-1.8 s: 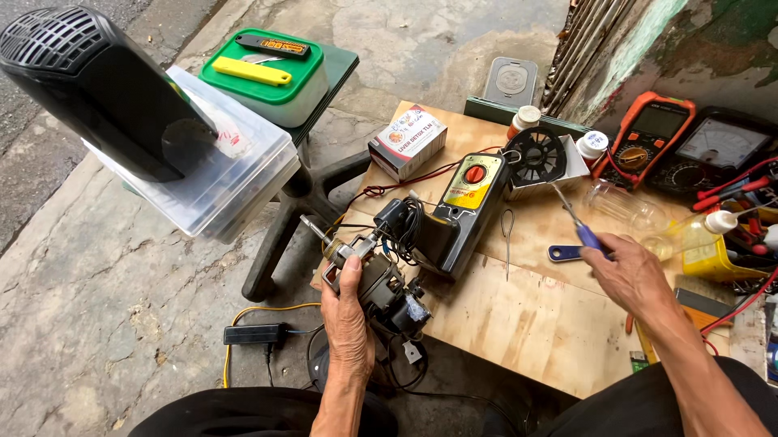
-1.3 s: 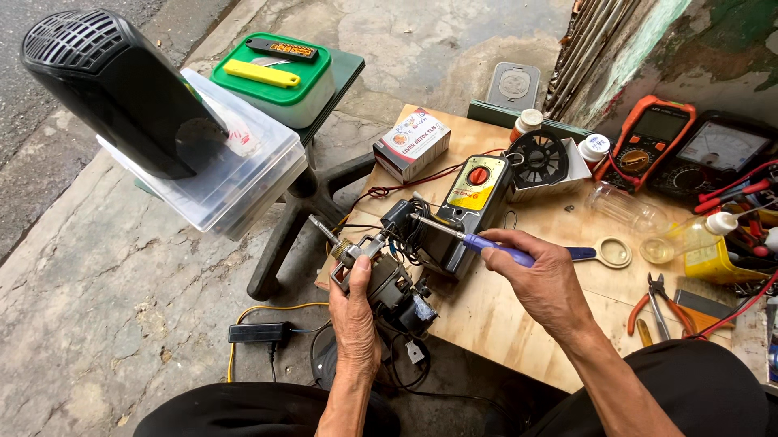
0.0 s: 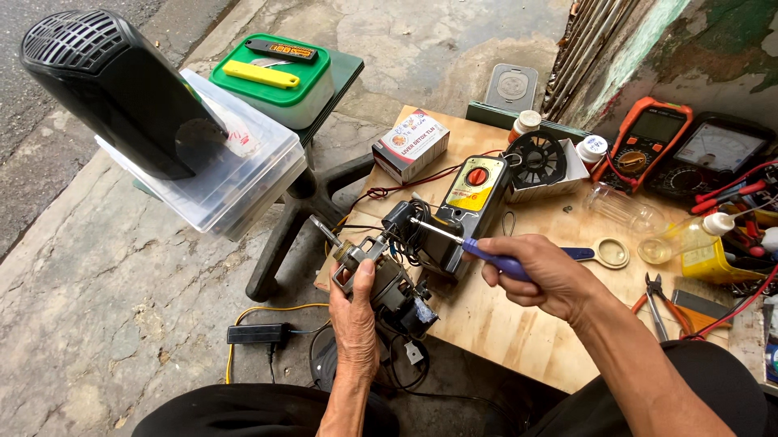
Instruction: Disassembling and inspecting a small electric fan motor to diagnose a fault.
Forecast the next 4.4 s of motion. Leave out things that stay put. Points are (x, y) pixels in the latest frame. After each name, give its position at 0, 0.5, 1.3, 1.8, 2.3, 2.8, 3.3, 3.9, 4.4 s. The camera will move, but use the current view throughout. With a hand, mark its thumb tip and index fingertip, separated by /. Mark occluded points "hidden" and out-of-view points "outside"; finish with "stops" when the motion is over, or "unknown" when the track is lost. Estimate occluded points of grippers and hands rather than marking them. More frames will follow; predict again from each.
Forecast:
blue-handled screwdriver: (474, 246) (474, 240) (476, 244) (468, 243) (483, 246) (482, 248) (464, 242) (480, 236) (535, 256)
left hand: (365, 264)/(359, 254) (367, 266)/(352, 257) (372, 269)/(362, 255) (373, 271)/(363, 256) (378, 272)/(367, 259) (378, 273)/(366, 257) (376, 269)/(363, 253) (376, 271)/(365, 257) (365, 266)/(355, 252)
right hand: (481, 242)/(493, 262) (472, 258)/(472, 238) (469, 258)/(475, 245) (471, 249)/(478, 276) (473, 236)/(470, 260) (470, 236)/(474, 265) (468, 246)/(475, 275) (471, 247)/(494, 250) (526, 265)/(543, 262)

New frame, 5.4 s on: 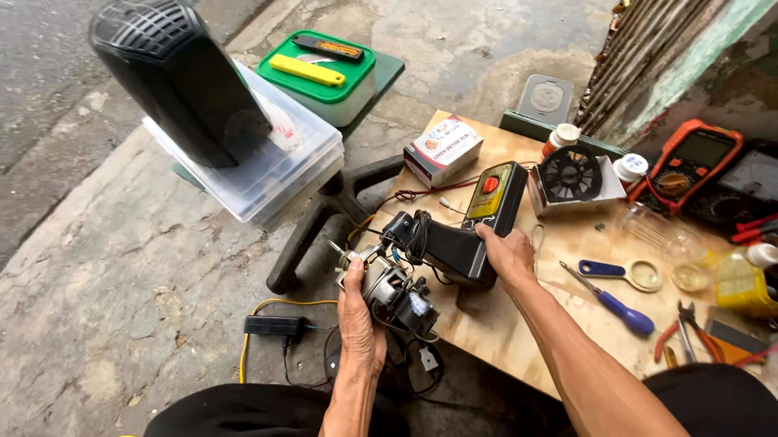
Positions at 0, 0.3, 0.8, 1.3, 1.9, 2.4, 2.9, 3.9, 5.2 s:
black fan base with yellow control panel: (477, 235) (503, 240) (505, 236) (502, 232) (505, 232) (506, 233) (507, 231) (510, 229) (514, 231)
fan motor stator with copper windings and rear housing: (400, 299) (422, 306) (422, 313) (417, 317) (423, 321) (426, 324) (431, 326) stops
motor front housing with rotor and shaft: (365, 268) (394, 282) (393, 289) (385, 289) (388, 291) (389, 294) (392, 297) (395, 300) (395, 303)
left hand: (357, 260)/(376, 252) (379, 273)/(396, 267) (377, 280)/(389, 270) (373, 283)/(390, 278) (383, 294)/(384, 283) (385, 298)/(383, 288) (384, 303)/(388, 296) stops
right hand: (478, 222)/(489, 239) (503, 226)/(530, 247) (453, 273)/(451, 230) (454, 268)/(450, 228) (456, 267)/(452, 226) (454, 266)/(452, 224) (459, 266)/(456, 226) (462, 268)/(459, 226) (466, 266)/(458, 225)

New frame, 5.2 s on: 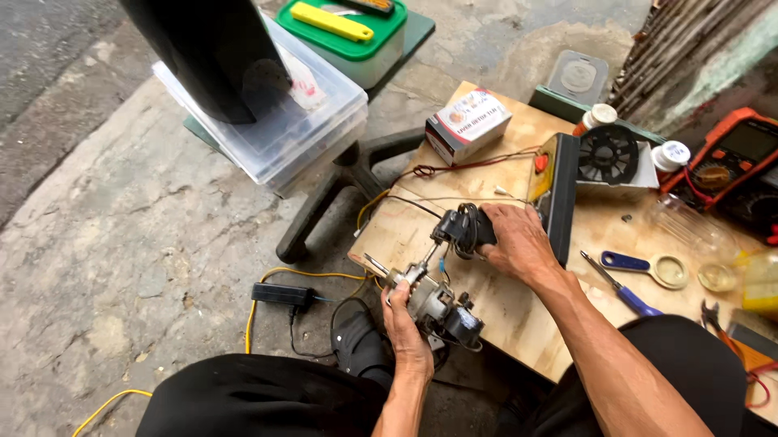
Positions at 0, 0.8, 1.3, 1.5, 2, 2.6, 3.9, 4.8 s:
fan motor stator with copper windings and rear housing: (446, 312) (444, 312) (453, 312) (450, 311) (452, 311) (457, 311) (453, 310) (458, 295)
motor front housing with rotor and shaft: (408, 280) (410, 284) (414, 283) (411, 281) (418, 288) (422, 297) (418, 289) (429, 275)
left hand: (398, 285)/(398, 275) (392, 280)/(415, 273) (407, 291)/(403, 282) (408, 288)/(402, 277) (405, 282)/(410, 280) (404, 289)/(428, 286) (403, 281)/(416, 271) (436, 269)/(425, 265)
right hand: (483, 248)/(478, 204) (481, 246)/(482, 202) (483, 248)/(483, 202) (483, 249)/(481, 203) (484, 245)/(481, 202) (487, 248)/(479, 208) (480, 285)/(471, 283) (434, 317)/(464, 264)

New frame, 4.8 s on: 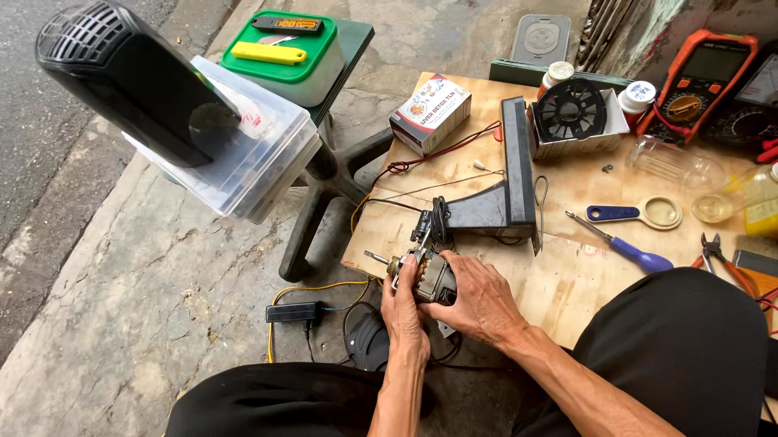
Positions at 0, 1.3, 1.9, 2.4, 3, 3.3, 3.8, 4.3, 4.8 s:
fan motor stator with copper windings and rear housing: (440, 280) (446, 280) (442, 280) (433, 282) (437, 281) (444, 283) (456, 282) (430, 283) (430, 283)
motor front housing with rotor and shaft: (407, 267) (411, 265) (413, 269) (403, 267) (388, 257) (372, 264) (384, 266) (400, 264) (408, 268)
left hand: (409, 260)/(406, 258) (410, 246)/(405, 257) (411, 247)/(408, 259) (375, 240)/(385, 252) (355, 243)/(374, 254) (336, 249)/(354, 260) (350, 262)/(377, 261) (356, 258)/(383, 263) (368, 247)/(395, 246)
right hand: (422, 306)/(442, 250) (443, 310)/(449, 257) (448, 308)/(455, 255) (446, 308)/(453, 255) (454, 310)/(462, 255) (467, 309)/(471, 252) (485, 307)/(475, 250) (478, 276)/(492, 226) (426, 297)/(429, 246)

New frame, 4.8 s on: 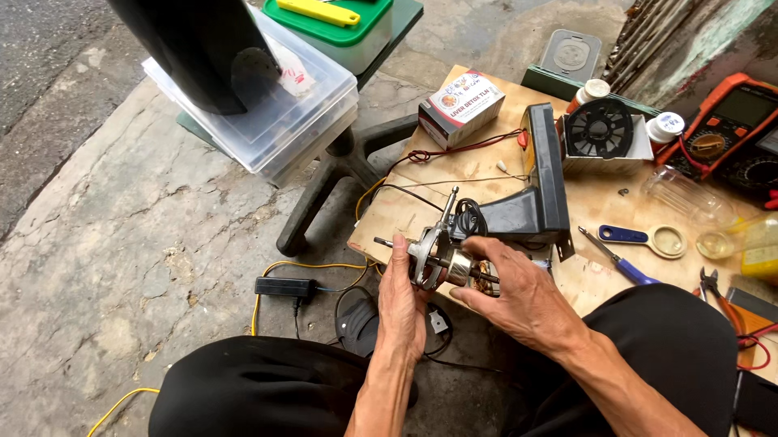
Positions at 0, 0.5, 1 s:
motor front housing with rotor and shaft: (439, 260) (454, 265) (456, 250)
left hand: (402, 232)/(424, 236) (410, 250)/(440, 251) (413, 251)/(436, 246)
right hand: (455, 292)/(464, 241) (474, 291)/(479, 253) (483, 273)/(488, 229)

